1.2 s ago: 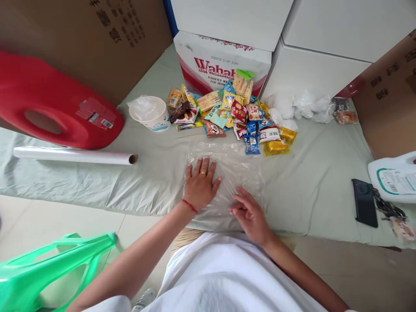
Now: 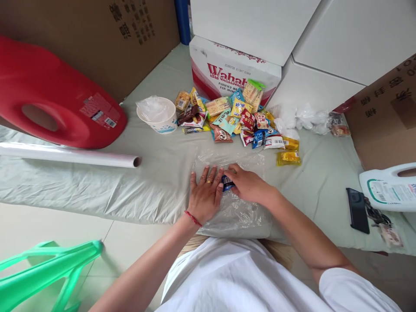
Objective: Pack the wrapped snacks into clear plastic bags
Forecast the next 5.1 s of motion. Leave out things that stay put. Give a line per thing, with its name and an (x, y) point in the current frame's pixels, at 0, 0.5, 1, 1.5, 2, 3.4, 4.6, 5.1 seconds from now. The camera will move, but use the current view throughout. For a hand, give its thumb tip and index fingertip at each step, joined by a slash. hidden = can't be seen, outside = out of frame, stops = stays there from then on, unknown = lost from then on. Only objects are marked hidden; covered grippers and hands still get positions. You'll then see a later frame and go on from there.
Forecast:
clear plastic wrap sheet: (233, 191) (234, 189) (232, 191) (230, 189) (231, 186) (234, 176) (226, 182) (236, 185)
blue snack packet: (258, 139) (265, 140) (230, 180) (232, 182) (232, 182) (235, 181) (230, 182) (236, 185)
left hand: (222, 185)/(224, 169) (220, 183)/(221, 168) (213, 178)/(215, 163) (205, 190)/(211, 180) (188, 216)/(195, 218) (228, 183)/(234, 183) (209, 182)/(206, 177) (232, 183)/(238, 188)
right hand: (234, 187)/(224, 177) (261, 144)/(266, 139) (231, 188)/(224, 172) (246, 208)/(242, 188) (259, 215)/(252, 214) (239, 160)/(240, 159) (237, 203)/(226, 199) (237, 206)/(226, 202)

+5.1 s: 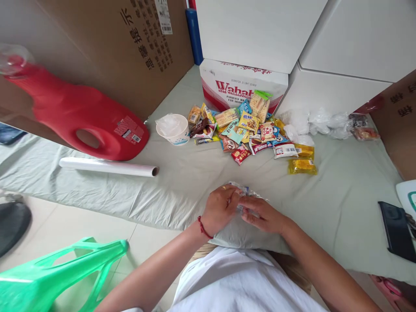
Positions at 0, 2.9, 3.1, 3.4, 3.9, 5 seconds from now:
clear plastic wrap sheet: (242, 196) (366, 135) stops
blue snack packet: (242, 196) (367, 136) stops
clear plastic wrap sheet: hidden (327, 118) (349, 104) (286, 142) (251, 171) (249, 172)
left hand: (238, 193)/(245, 198) (193, 201)/(196, 198) (192, 199)/(195, 196) (241, 171)/(241, 167) (239, 157)/(236, 162) (242, 166)/(240, 165)
right hand: (244, 217)/(233, 213) (338, 112)/(338, 115) (354, 108)/(350, 109) (288, 146)/(289, 149) (268, 170)/(270, 174) (263, 162)/(263, 158)

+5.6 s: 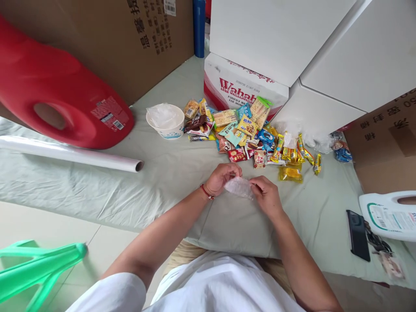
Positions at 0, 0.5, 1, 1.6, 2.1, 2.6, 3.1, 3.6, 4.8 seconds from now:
clear plastic wrap sheet: (239, 186) (253, 179) (258, 177) (252, 170) (251, 174) (259, 173) (252, 179) (256, 179) (258, 219)
left hand: (237, 164)/(238, 175) (244, 169)/(238, 173) (243, 167)/(237, 169) (238, 162)/(231, 165) (249, 180)/(247, 167) (245, 172)/(242, 173) (241, 165)/(237, 166) (239, 165)/(237, 168) (255, 225)/(245, 199)
right hand: (252, 184)/(247, 183) (270, 189)/(262, 188) (283, 181)/(276, 178) (266, 181)/(260, 173) (257, 185)/(259, 183) (275, 183)/(274, 185) (236, 197)/(239, 197) (245, 181)/(246, 183) (256, 199)/(258, 191)

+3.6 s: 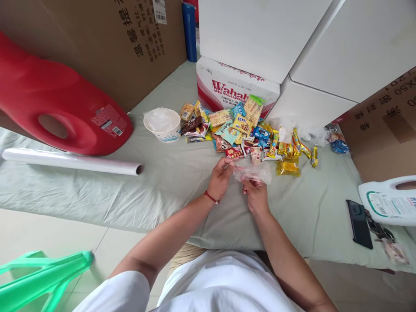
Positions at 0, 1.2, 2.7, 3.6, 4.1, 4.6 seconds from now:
cream and red snack packet: (256, 154) (256, 154) (256, 154) (256, 154) (264, 156) (241, 198)
clear plastic wrap sheet: (252, 174) (257, 213) (245, 201) (244, 199) (241, 195) (240, 197)
left hand: (235, 162)/(233, 165) (254, 218)/(243, 194) (224, 178)/(223, 186) (227, 189)/(229, 176) (224, 188)/(226, 175) (223, 188)/(226, 175)
right hand: (241, 177)/(244, 179) (254, 194)/(256, 187) (271, 197)/(268, 200) (272, 176)/(268, 174) (256, 158)/(261, 148) (236, 173)/(231, 162)

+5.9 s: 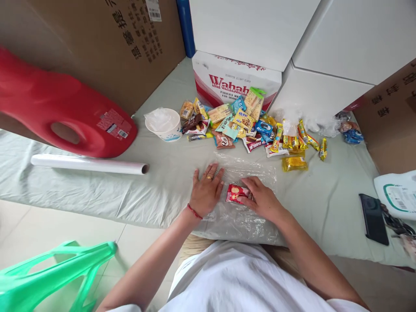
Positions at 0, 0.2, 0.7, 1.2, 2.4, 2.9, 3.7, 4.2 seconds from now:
red snack packet: (237, 194) (235, 203) (235, 203) (231, 192) (228, 191) (232, 196) (249, 204) (259, 192)
cream and red snack packet: (246, 192) (246, 192) (246, 192) (243, 197) hidden hidden (248, 203) hidden
clear plastic wrap sheet: (239, 201) (240, 197) (240, 189) (238, 186) (232, 193) (240, 197) (249, 206) (256, 193)
left hand: (221, 182)/(224, 170) (208, 195)/(216, 184) (200, 213)/(207, 216) (193, 179)/(194, 170) (214, 191)/(216, 183) (228, 191)/(231, 189) (237, 191)/(236, 189) (246, 211)/(249, 213)
right hand: (241, 197)/(241, 182) (256, 245)/(253, 220) (269, 216)/(261, 218) (264, 189)/(263, 192) unknown

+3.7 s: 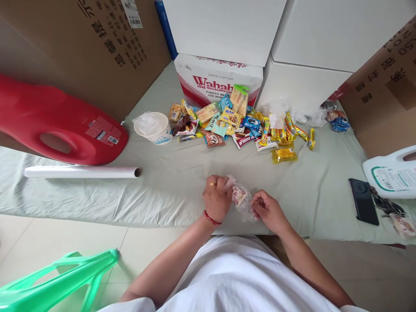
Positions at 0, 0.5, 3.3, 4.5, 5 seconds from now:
red snack packet: (239, 196) (247, 184) (325, 124) stops
clear plastic wrap sheet: (240, 198) (245, 185) (325, 124) stops
clear plastic wrap sheet: hidden hidden (243, 151) (233, 159) (222, 159)
left hand: (229, 185)/(229, 184) (237, 202)/(240, 205) (227, 158)/(228, 156) (223, 156)/(223, 158) (215, 149)/(214, 154)
right hand: (250, 198)/(254, 203) (253, 185)/(253, 182) (244, 154)/(246, 154) (243, 153)/(249, 158) (227, 161)/(231, 155)

